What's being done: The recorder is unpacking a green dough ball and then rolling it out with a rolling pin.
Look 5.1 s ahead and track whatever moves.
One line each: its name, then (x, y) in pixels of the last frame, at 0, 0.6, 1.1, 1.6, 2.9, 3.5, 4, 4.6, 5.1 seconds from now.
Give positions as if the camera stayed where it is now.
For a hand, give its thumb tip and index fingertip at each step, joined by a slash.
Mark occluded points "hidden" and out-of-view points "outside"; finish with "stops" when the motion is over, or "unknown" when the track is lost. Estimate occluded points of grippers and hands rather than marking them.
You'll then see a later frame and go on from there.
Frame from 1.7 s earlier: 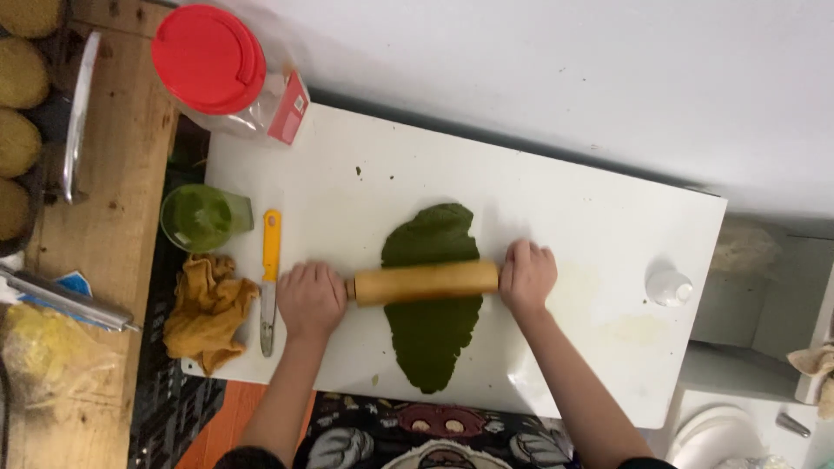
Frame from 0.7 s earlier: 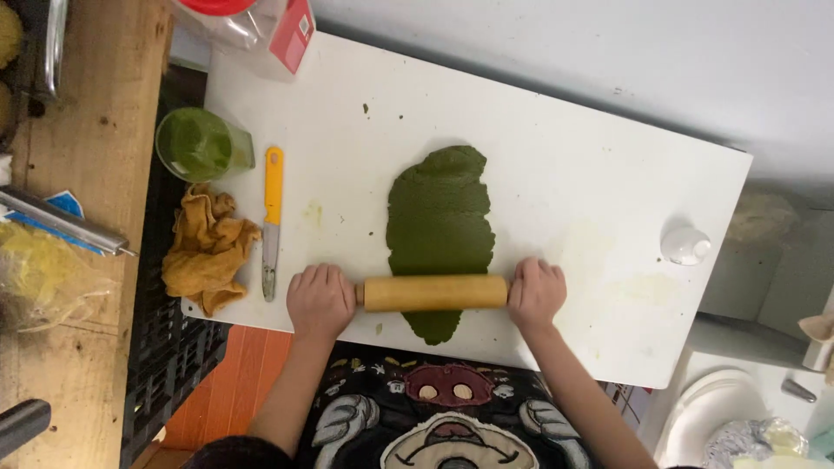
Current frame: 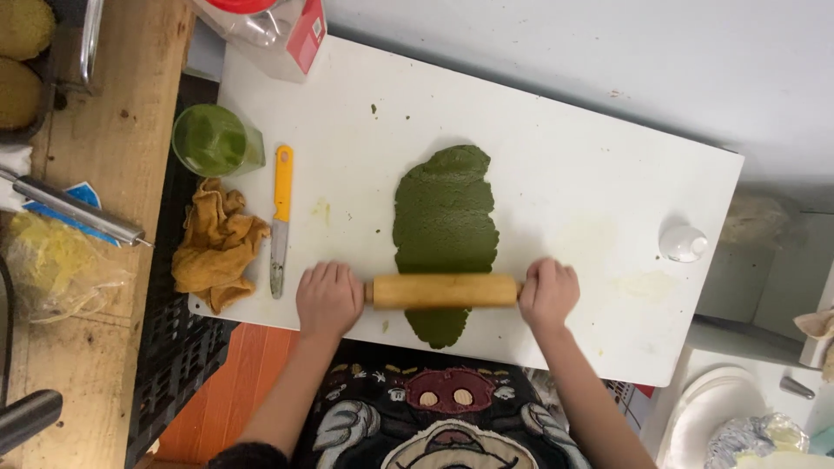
wooden rolling pin: (444, 290) (446, 265) (434, 347) (438, 302) (447, 221) (446, 183) (446, 168) (442, 172) (430, 285)
left hand: (353, 275)/(347, 280) (354, 244)/(348, 248) (348, 322)/(342, 329) (349, 282)/(344, 292) (351, 198)/(346, 209) (350, 162)/(343, 174) (348, 151)/(341, 165) (342, 153)/(336, 165) (339, 261)/(332, 265)
right hand: (535, 271)/(532, 274) (532, 241)/(531, 245) (519, 334)/(518, 332) (526, 283)/(522, 281) (537, 201)/(535, 198) (537, 162)/(535, 162) (538, 153)/(534, 150) (538, 149)/(534, 151) (522, 272)/(517, 275)

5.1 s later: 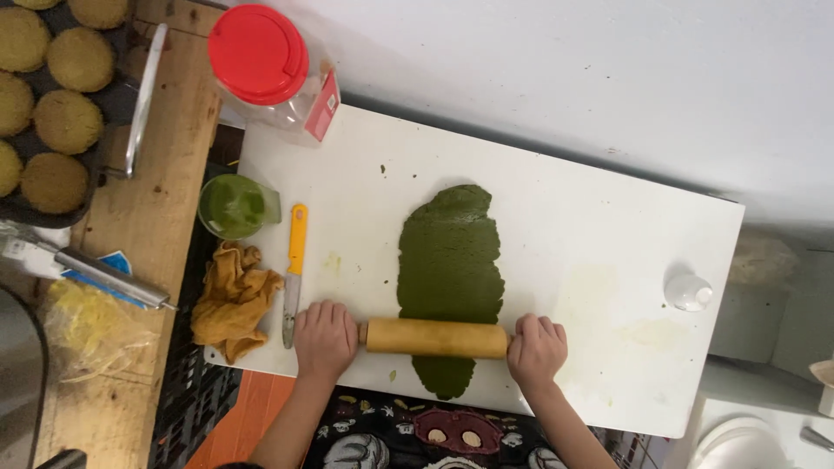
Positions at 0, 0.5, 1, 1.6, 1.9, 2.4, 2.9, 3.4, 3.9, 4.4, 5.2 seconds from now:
wooden rolling pin: (435, 339) (429, 250) (438, 261) (453, 210) (454, 236) (454, 263) (443, 354) (454, 354) (458, 255) (461, 281) (463, 285)
left hand: (349, 314)/(342, 316) (332, 238)/(326, 241) (348, 242)/(340, 249) (363, 185)/(354, 195) (365, 215)/(357, 224) (365, 243)/(356, 251) (360, 328)/(352, 334) (370, 326)/(361, 333) (366, 238)/(359, 251) (389, 270)/(376, 275) (384, 257)/(364, 286)
right hand: (523, 327)/(519, 330) (516, 227)/(514, 230) (531, 242)/(526, 242) (544, 194)/(539, 192) (545, 217)/(541, 217) (544, 246)/(539, 246) (530, 346)/(526, 346) (539, 344)/(534, 343) (546, 232)/(540, 231) (549, 269)/(544, 261) (508, 315)/(515, 310)

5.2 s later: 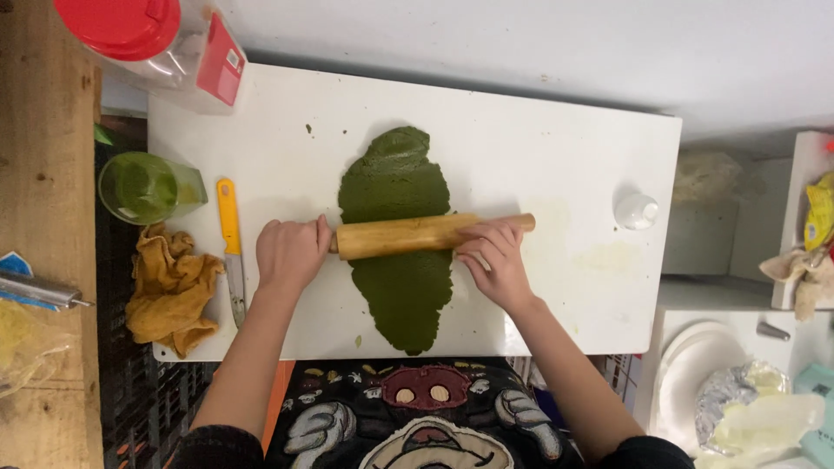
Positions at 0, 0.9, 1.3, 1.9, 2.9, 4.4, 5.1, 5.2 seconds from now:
wooden rolling pin: (408, 234) (370, 211) (360, 214) (382, 223) (380, 155) (369, 110) (382, 126) (385, 136)
left hand: (324, 219)/(309, 253) (270, 270)/(288, 292) (263, 269)/(280, 291) (291, 222)/(288, 254) (281, 146)/(282, 172) (274, 94)/(269, 119) (287, 119)/(286, 145) (289, 130)/(288, 156)
right hand: (457, 257)/(462, 250) (451, 229)/(448, 218) (468, 246)/(448, 218) (478, 177)/(467, 166) (488, 109)/(483, 103) (474, 76)/(467, 80) (485, 84)/(479, 94) (487, 92)/(478, 99)

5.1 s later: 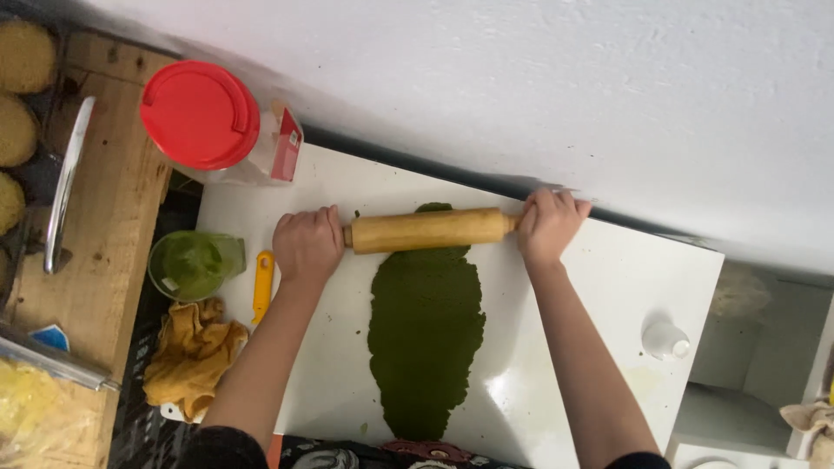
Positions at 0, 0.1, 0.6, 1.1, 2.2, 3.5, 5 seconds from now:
wooden rolling pin: (427, 229) (429, 240) (424, 260) (426, 281) (415, 414) (419, 309) (428, 271)
left hand: (334, 209)/(327, 231) (334, 221)/(327, 242) (326, 242)/(322, 256) (332, 260)/(324, 276) (329, 391)/(316, 410) (327, 280)/(313, 302) (337, 244)/(329, 262)
right hand: (539, 204)/(531, 212) (539, 211)/(529, 216) (533, 231)/(524, 239) (537, 260)/(527, 264) (519, 395)/(512, 400) (530, 290)/(520, 296) (537, 244)/(528, 248)

